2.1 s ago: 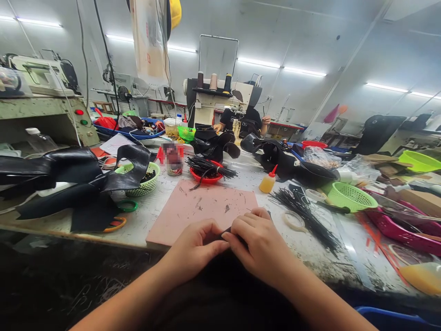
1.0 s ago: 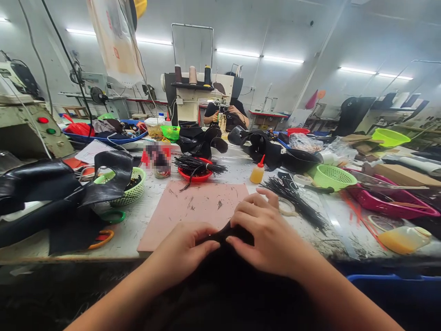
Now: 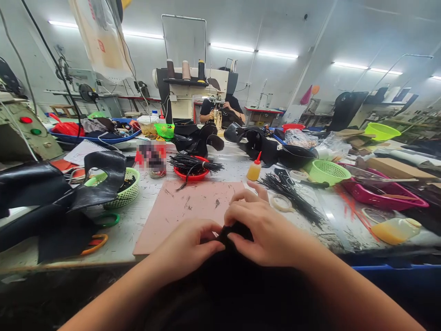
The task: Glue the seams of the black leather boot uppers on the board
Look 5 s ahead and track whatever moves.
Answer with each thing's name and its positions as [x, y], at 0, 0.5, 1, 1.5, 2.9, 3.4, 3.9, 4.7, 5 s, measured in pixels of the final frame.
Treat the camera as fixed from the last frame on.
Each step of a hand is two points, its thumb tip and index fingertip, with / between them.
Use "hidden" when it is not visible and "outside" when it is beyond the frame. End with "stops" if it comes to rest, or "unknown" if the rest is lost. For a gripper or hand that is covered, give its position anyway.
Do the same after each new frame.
black leather boot upper: [229, 278] [231, 278] [239, 268] [237, 267] [232, 260] [272, 258] [261, 266] [247, 285] [232, 296]
left hand: [223, 245]/[228, 243] [225, 248]/[233, 241] [228, 240]/[230, 241] [224, 241]/[231, 234] [196, 226]/[201, 234] [177, 282]/[193, 231] [223, 281]/[244, 280] [219, 281]/[220, 288] unknown
right hand: [233, 234]/[229, 233] [232, 232]/[232, 239] [241, 219]/[233, 207] [234, 217]/[234, 218] [281, 223]/[294, 242] [313, 223]/[297, 222] [278, 220]/[306, 213] [226, 250]/[239, 238] [186, 319]/[198, 310]

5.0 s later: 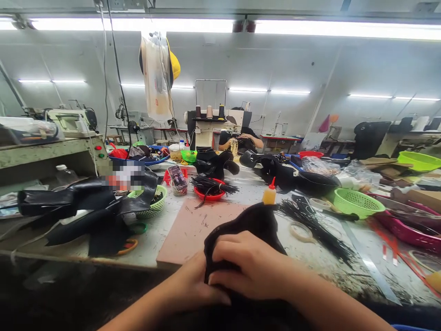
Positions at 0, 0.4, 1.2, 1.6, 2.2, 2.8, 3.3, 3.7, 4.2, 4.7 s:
black leather boot upper: [243, 271] [214, 285] [204, 288] [202, 287] [206, 286] [207, 281] [202, 284] [200, 284] [191, 285] [198, 284]
right hand: [211, 279]/[219, 276] [209, 258]/[221, 269] [207, 246]/[220, 261] [208, 248]/[214, 258] [213, 239]/[218, 252] [219, 239]/[225, 250] [215, 246]/[219, 248] [219, 242]/[223, 244] [205, 246]/[207, 249] [214, 243]/[219, 250]

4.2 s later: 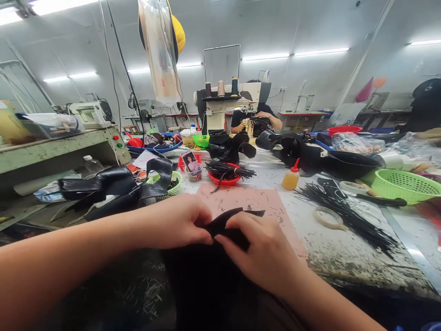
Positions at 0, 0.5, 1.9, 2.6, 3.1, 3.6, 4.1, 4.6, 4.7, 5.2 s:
black leather boot upper: [210, 274] [217, 273] [225, 263] [227, 260] [230, 261] [232, 258] [232, 256] [227, 252] [227, 251] [230, 249]
left hand: [210, 240]/[197, 243] [217, 244]/[214, 250] [227, 236]/[232, 236] [228, 233]/[228, 206] [225, 238]/[240, 224] [226, 236]/[242, 223] [220, 233]/[244, 222] [235, 229]/[237, 219] [235, 229]/[239, 221] [233, 225]/[239, 221]
right hand: [222, 235]/[224, 237] [232, 231]/[239, 239] [238, 228]/[243, 234] [237, 236]/[241, 238] [241, 216]/[243, 219] [241, 217]/[246, 219] [237, 219]/[246, 217] [239, 219]/[242, 217] [241, 218]/[242, 219] [244, 210]/[245, 219]

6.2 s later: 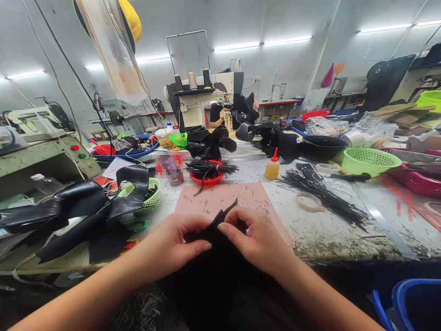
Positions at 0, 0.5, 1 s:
black leather boot upper: [214, 274] [222, 275] [222, 278]
left hand: [211, 246]/[225, 235] [215, 248]/[220, 242] [229, 242]/[220, 243]
right hand: [222, 224]/[228, 230] [232, 232]/[221, 229] [232, 235]/[222, 231]

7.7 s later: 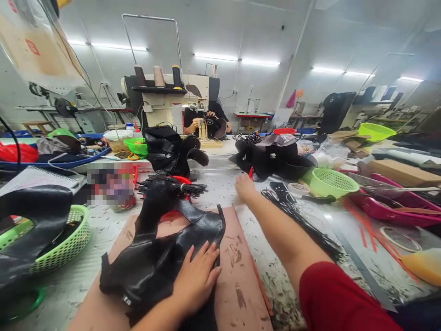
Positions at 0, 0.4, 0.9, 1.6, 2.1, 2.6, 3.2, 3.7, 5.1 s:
black leather boot upper: [165, 253] [173, 255] [172, 255] [170, 242] [166, 238] stops
small glue bottle with red nozzle: [248, 178] [256, 187] [276, 232] [265, 223] [257, 214] [258, 215] [256, 216] [257, 217] [256, 228]
left hand: [219, 267]/[219, 251] [214, 263]/[221, 250] [215, 278]/[218, 252] [209, 291]/[215, 243] [210, 287]/[215, 240] [215, 288]/[215, 240] stops
right hand: [230, 189]/[230, 183] [255, 188]/[253, 181] [280, 227]/[279, 223] [263, 229]/[270, 221] [253, 216]/[261, 214] [254, 215]/[261, 215] [253, 217]/[260, 216] [254, 217]/[261, 216] [250, 229]/[258, 228]

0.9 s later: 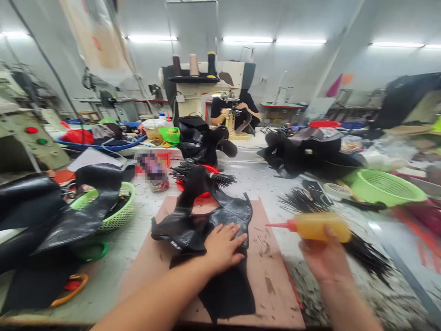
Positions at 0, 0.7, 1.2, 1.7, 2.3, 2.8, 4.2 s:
black leather boot upper: [203, 232] [202, 221] [198, 217] stops
small glue bottle with red nozzle: [318, 227] [305, 216] [293, 207] [292, 209] [291, 210] [292, 210] [290, 220]
left hand: [243, 259]/[246, 237] [238, 268]/[243, 228] [238, 265]/[243, 226] [243, 266]/[243, 226] stops
right hand: [322, 223]/[318, 220] [301, 222]/[307, 216] [287, 208]/[295, 209] [288, 208]/[294, 210] [286, 209]/[292, 210] [288, 210]/[294, 210] [284, 221]/[291, 221]

